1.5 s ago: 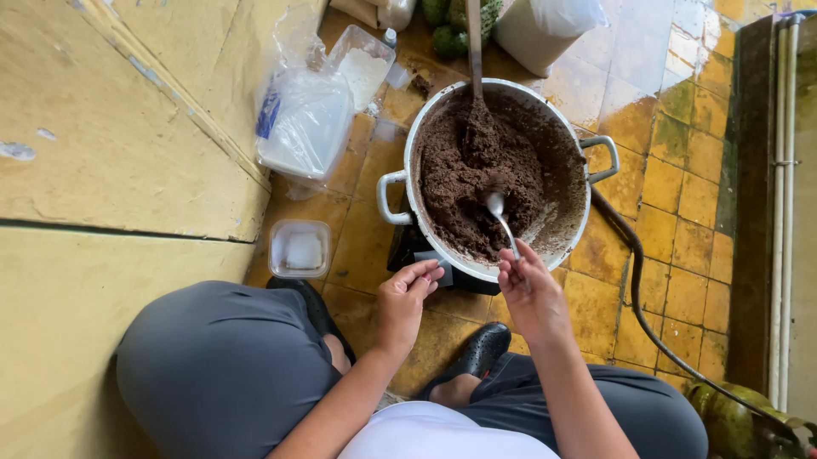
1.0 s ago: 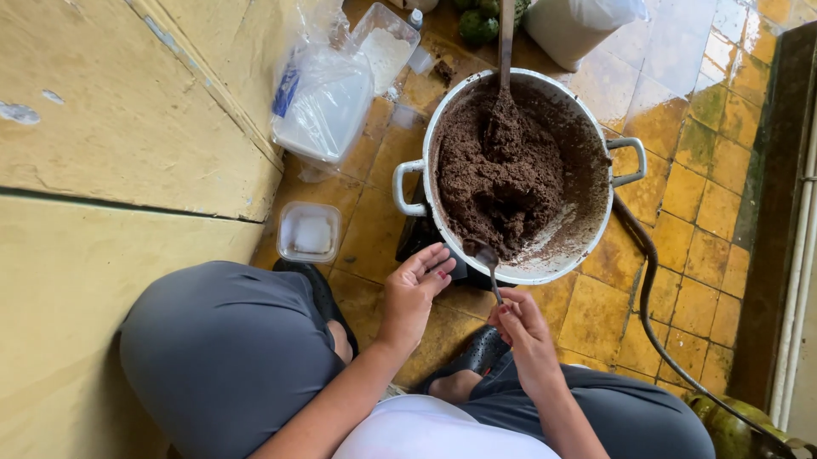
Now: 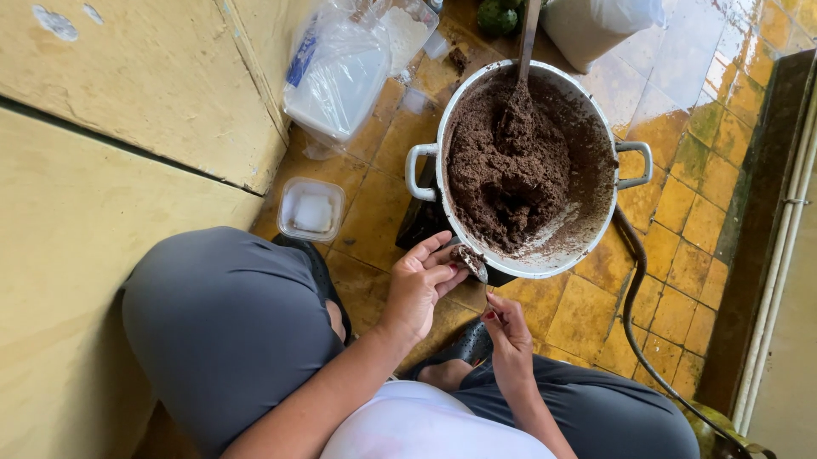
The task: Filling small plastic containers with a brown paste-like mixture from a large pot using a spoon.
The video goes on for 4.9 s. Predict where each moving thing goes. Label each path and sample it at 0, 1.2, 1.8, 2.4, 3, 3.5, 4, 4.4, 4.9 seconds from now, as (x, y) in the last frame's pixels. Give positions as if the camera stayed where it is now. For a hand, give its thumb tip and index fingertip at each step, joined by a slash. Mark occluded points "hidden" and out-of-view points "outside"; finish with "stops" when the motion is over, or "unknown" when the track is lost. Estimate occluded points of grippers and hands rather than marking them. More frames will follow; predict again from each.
metal spoon: (485, 283) (501, 290) (536, 248) stops
small clear plastic wrapper: (457, 259) (460, 259) (455, 252) (463, 261) (469, 279) (479, 275) (479, 278) (486, 283) (494, 308)
left hand: (454, 270)/(451, 235) (453, 268)/(452, 234) (450, 266)/(441, 224) (445, 262)/(444, 238) (450, 266)/(456, 263) (469, 284)/(470, 257) (476, 281)/(476, 264) (484, 289)/(485, 271) (492, 311)/(495, 298)
right hand: (488, 316)/(487, 299) (509, 312)/(505, 297) (544, 291)/(544, 269) (483, 283)/(480, 263) (491, 290)/(482, 264) (496, 290)/(485, 263) (494, 298)/(498, 286) (510, 295)/(509, 293) (508, 308)/(507, 280)

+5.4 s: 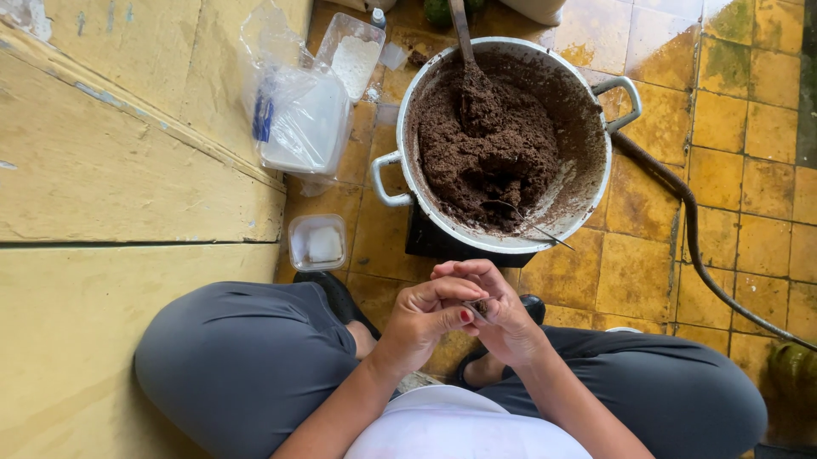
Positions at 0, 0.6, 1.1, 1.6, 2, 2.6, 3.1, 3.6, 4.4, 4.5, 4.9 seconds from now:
small clear plastic wrapper: (477, 307) (472, 297) (462, 278) (470, 295) (468, 295) (468, 292) (456, 274) (457, 271) (437, 266) stops
left hand: (472, 311)/(474, 295) (475, 303)/(475, 284) (459, 277)/(463, 258) (461, 286)/(464, 275) (459, 281)/(462, 281) (461, 278)/(464, 280) (447, 268)/(450, 260) (448, 268)/(450, 260) (427, 264)/(430, 258) stops
right hand: (497, 304)/(461, 268) (486, 292)/(475, 250) (466, 287)/(469, 274) (477, 281)/(475, 286) (477, 283)/(474, 289) (477, 281)/(474, 286) (468, 283)/(466, 267) (466, 276)/(464, 264) (448, 263)/(445, 259) (445, 265)/(444, 259) (469, 252)/(448, 242)

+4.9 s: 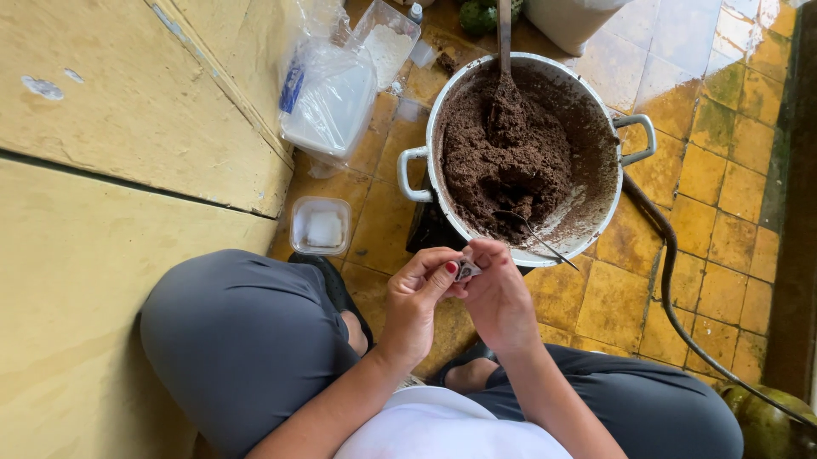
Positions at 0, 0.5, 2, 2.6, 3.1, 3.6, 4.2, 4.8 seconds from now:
small clear plastic wrapper: (466, 268) (466, 268) (472, 279) (474, 279) (474, 279) (472, 279) (474, 279) (527, 278)
left hand: (453, 263)/(461, 256) (461, 265)/(460, 256) (466, 283)/(464, 279) (467, 285)/(466, 282) (468, 284)/(467, 280) (468, 284)/(466, 280) (466, 281)/(467, 274) (452, 287)/(454, 270)
right hand: (497, 257)/(476, 244) (477, 263)/(473, 260) (480, 281)/(479, 275) (484, 282)/(479, 276) (481, 283)/(479, 277) (478, 282)/(476, 278) (486, 283)/(479, 267) (539, 290)/(538, 275)

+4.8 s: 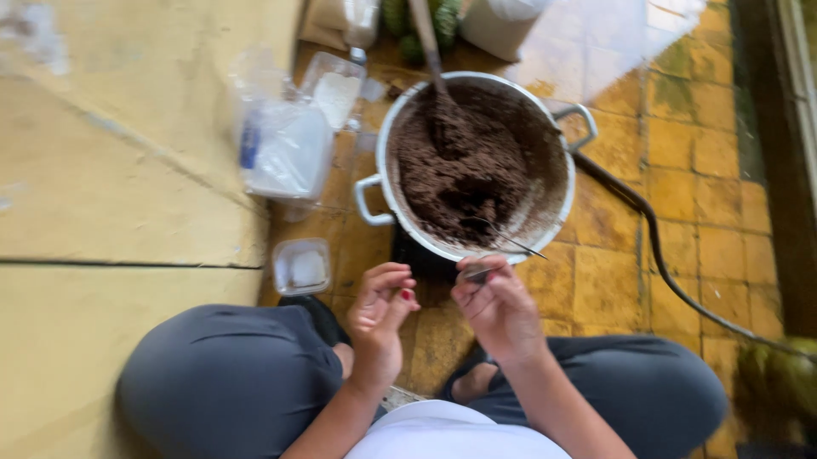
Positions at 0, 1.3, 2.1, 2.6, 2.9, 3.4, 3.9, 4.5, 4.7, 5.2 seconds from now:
small clear plastic wrapper: hidden hidden hidden hidden hidden hidden hidden (280, 233) (284, 236) (341, 238)
small square clear plastic tub: (301, 266) (301, 266) (301, 266) (301, 266) (296, 257) (297, 246) stops
left hand: (407, 294)/(406, 279) (295, 248)/(294, 242) (284, 262)/(259, 252) (261, 265)/(261, 261) (272, 261)/(256, 266) (259, 265)/(262, 261) (262, 262)/(258, 250) (272, 245)/(280, 248) (273, 244)/(282, 247) (323, 240)/(325, 229)

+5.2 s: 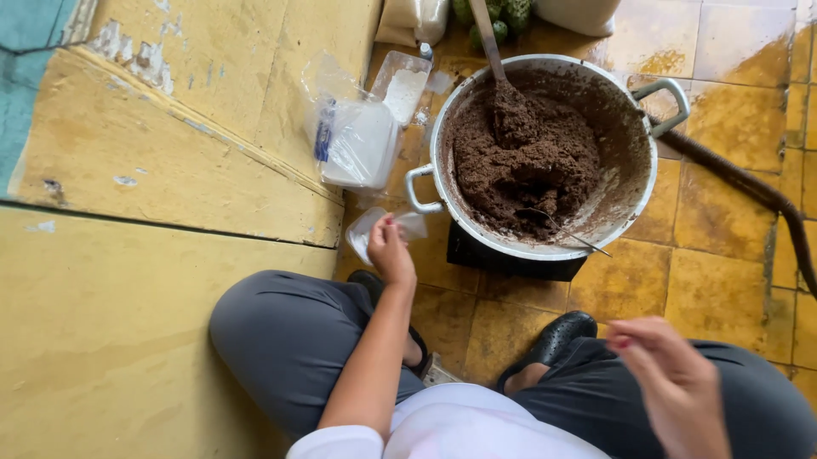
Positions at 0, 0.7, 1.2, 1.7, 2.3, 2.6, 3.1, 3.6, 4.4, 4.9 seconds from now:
metal spoon: (564, 231) (564, 231) (564, 231) (564, 231) (535, 206) (537, 199) (537, 201) (546, 206) (540, 197) (499, 208)
small clear plastic wrapper: (407, 227) (495, 284) (508, 284) (492, 277) (477, 261) (480, 263) (482, 264) (481, 265) (470, 266) (473, 267)
left hand: (391, 228)/(393, 218) (387, 237)/(389, 230) (382, 234)/(366, 226) (480, 279)/(478, 258) (465, 267)/(457, 242) (468, 269)/(475, 258) stops
right hand: (618, 349)/(608, 327) (507, 299)/(505, 282) (521, 299)/(524, 279) (526, 282)/(538, 262) (540, 214)/(535, 209) (542, 201)/(537, 197) (547, 195)/(539, 200) (566, 198)/(557, 202) (565, 191)/(554, 195) (512, 210)/(501, 208)

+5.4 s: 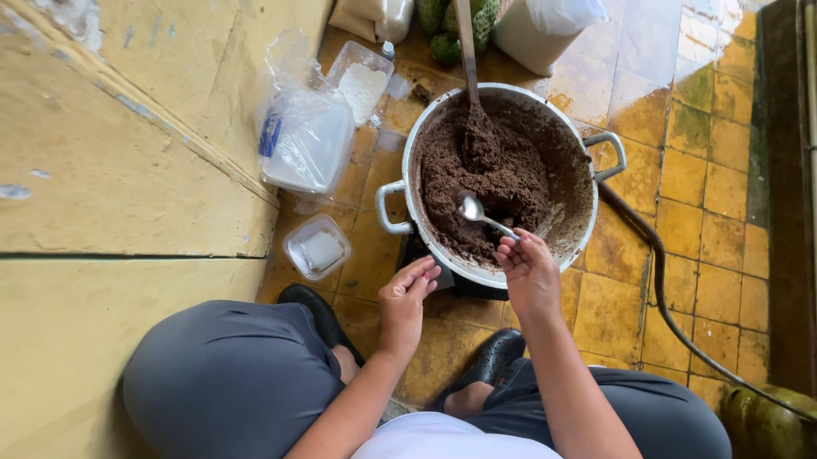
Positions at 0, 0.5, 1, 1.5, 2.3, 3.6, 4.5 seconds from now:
metal spoon: (493, 223) (483, 281) (471, 292) (469, 297) (476, 299) (512, 269) (512, 269)
small clear plastic wrapper: (437, 275) (422, 266) (433, 272) (430, 277) (432, 277) (443, 281) (447, 298)
left hand: (426, 278)/(433, 260) (419, 277)/(417, 248) (426, 292)/(419, 251) (424, 294)/(416, 253) (424, 291)/(417, 255) (419, 281)/(423, 262) (435, 291)/(442, 285)
right hand: (524, 239)/(517, 232) (496, 311)/(492, 299) (488, 319)/(481, 310) (484, 326)/(477, 318) (491, 322)/(487, 315) (486, 284)/(474, 272) (471, 301)/(454, 280)

